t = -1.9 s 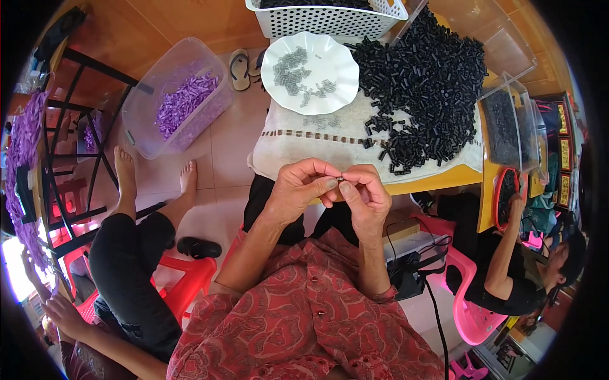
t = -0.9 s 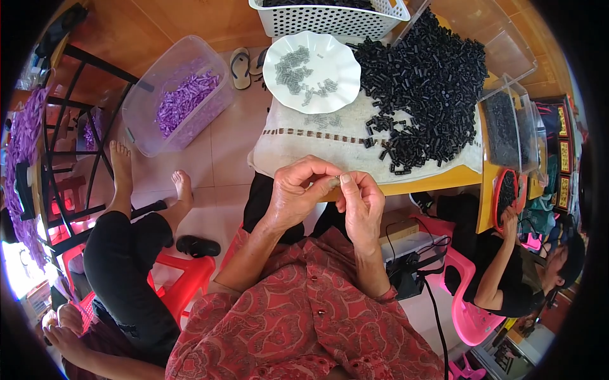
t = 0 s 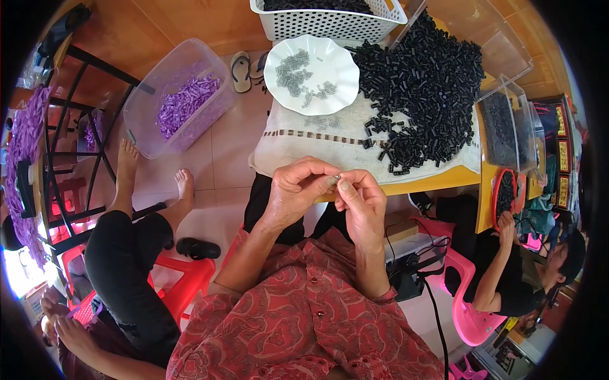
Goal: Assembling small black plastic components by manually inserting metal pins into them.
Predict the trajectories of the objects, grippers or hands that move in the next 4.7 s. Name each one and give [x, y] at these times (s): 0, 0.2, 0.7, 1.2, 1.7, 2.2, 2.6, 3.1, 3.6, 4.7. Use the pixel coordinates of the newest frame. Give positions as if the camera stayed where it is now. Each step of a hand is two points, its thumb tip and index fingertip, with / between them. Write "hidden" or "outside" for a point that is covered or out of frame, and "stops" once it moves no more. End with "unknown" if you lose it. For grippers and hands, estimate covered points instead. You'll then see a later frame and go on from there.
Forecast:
small metal spring pin: [338, 177] [333, 179] [318, 181] [325, 173] [333, 166] [339, 159] [342, 175] [352, 177] [362, 178] [342, 174]
small black plastic piece: [366, 144] [366, 144] [366, 144] [366, 144] [366, 144] [366, 144] [366, 144] [368, 144] [355, 149] [337, 172]
left hand: [332, 179]/[336, 174] [329, 182]/[334, 177] [313, 185]/[313, 180] [298, 159]/[299, 153] [292, 148]/[293, 139] [318, 162]/[322, 154] [338, 172]/[339, 176] [365, 154]/[363, 142] [351, 158]/[353, 144] [334, 180]/[339, 164]
right hand: [347, 180]/[341, 178] [341, 184]/[339, 178] [321, 183]/[322, 183] [330, 135]/[329, 127] [341, 142]/[340, 137] [343, 165]/[341, 159] [347, 179]/[346, 174] [363, 181]/[364, 176] [363, 185]/[365, 179] [349, 178]/[350, 173]

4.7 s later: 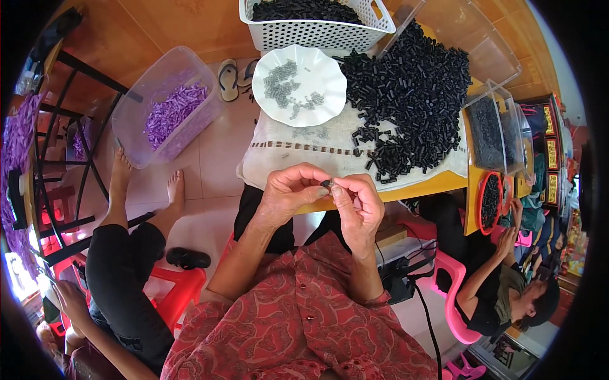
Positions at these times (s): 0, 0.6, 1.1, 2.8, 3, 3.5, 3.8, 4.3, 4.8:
small black plastic piece: [325, 183] [316, 174] [314, 179] [328, 191] [328, 189] [324, 185] [323, 184] [321, 183] [317, 180]
small black plastic piece: hidden hidden hidden hidden hidden [373, 158] [371, 158] [347, 162] [338, 173]
left hand: [323, 190]/[327, 175] [315, 180]/[317, 166] [311, 182]/[311, 171] [319, 190]/[326, 184] [318, 188]/[325, 181] [316, 183]/[325, 176] [315, 183]/[324, 174] [313, 182]/[323, 172] [309, 181]/[318, 169]
right hand: [337, 189]/[338, 183] [337, 188]/[338, 182] [329, 188]/[330, 181] [335, 197]/[337, 193] [336, 195]/[340, 190] [373, 161]/[375, 154] [372, 159]/[373, 155] [349, 166]/[347, 157] [341, 178]/[341, 169]

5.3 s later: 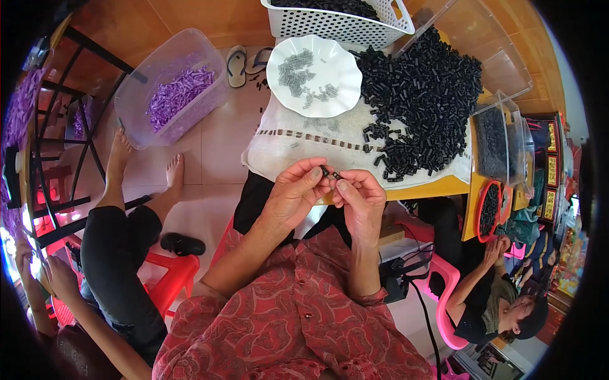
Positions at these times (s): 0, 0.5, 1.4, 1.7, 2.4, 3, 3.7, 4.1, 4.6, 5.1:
small black plastic piece: [336, 176] [332, 178] [328, 179] [329, 179] [327, 178] stops
right hand: [342, 183]/[343, 173] [338, 185]/[338, 178] [333, 188]/[335, 181] [332, 189]/[335, 183] [332, 187]/[335, 182] [330, 186]/[333, 182] [328, 187]/[334, 183] [328, 186]/[336, 184] [327, 184]/[333, 184] [323, 186]/[338, 171]

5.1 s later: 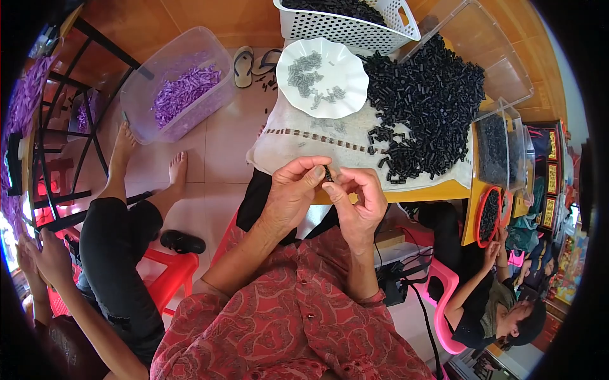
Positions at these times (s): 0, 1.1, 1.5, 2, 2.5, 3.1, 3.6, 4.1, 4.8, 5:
left hand: [318, 171]/[327, 160] [321, 176]/[331, 158] [331, 195]/[336, 159] [334, 196]/[336, 163] [327, 180]/[332, 156] [313, 123]/[318, 119] [338, 0]/[334, 1] [331, 127]/[337, 120] [328, 177]/[330, 169] [326, 176]/[330, 168]
right hand: [329, 185]/[343, 171] [327, 188]/[337, 168] [331, 188]/[343, 168] [335, 190]/[346, 171] [326, 189]/[337, 165] [335, 178]/[337, 168] [330, 180]/[331, 174] [355, 180]/[358, 173] [370, 157]/[376, 152] [360, 160]/[364, 155]

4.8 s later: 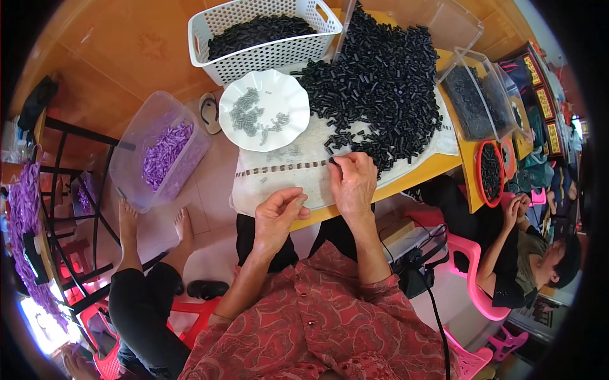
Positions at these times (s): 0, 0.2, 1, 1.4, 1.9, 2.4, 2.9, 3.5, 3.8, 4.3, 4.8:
small black plastic piece: [332, 161] [320, 166] [281, 189] [271, 189] [271, 193] [287, 199] [290, 204] [299, 215] [299, 211] [298, 205] [296, 203]
small metal spring pin: hidden hidden hidden hidden [299, 165] [294, 199] [296, 204] hidden hidden hidden hidden
left hand: [300, 200]/[301, 191] [298, 200]/[301, 191] [276, 193]/[282, 185] [265, 193]/[273, 182] [268, 199]/[272, 183] [286, 206]/[287, 193] [290, 208]/[293, 198] [296, 216]/[302, 209] [295, 216]/[301, 207] [290, 207]/[296, 200] [289, 207]/[296, 197]
right hand: [336, 166]/[339, 160] [325, 174]/[327, 168] [307, 175]/[305, 167] [300, 165]/[299, 161] [306, 166]/[308, 163] [301, 199]/[303, 195] [304, 204]/[304, 200] [306, 216]/[310, 214] [302, 213]/[307, 213] [359, 167]/[355, 159] [357, 157]/[351, 149]

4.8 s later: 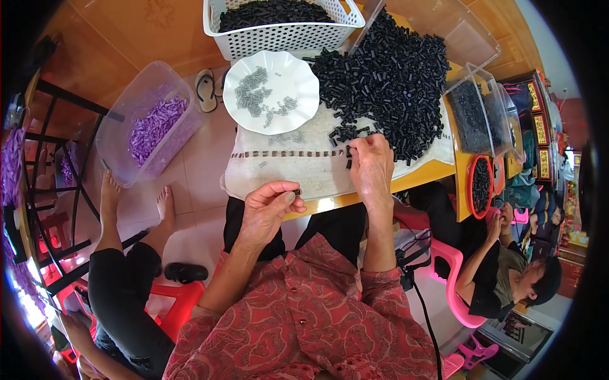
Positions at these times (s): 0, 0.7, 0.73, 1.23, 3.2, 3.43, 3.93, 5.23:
small black plastic piece: [348, 151] [320, 177] [318, 178] [303, 190] [294, 198] stops
left hand: [288, 195]/[295, 186] [283, 191]/[289, 178] stops
right hand: [359, 152]/[354, 143] [322, 186]/[325, 175] [320, 186]/[323, 175] [308, 197]/[310, 188] [299, 206]/[302, 201] stops

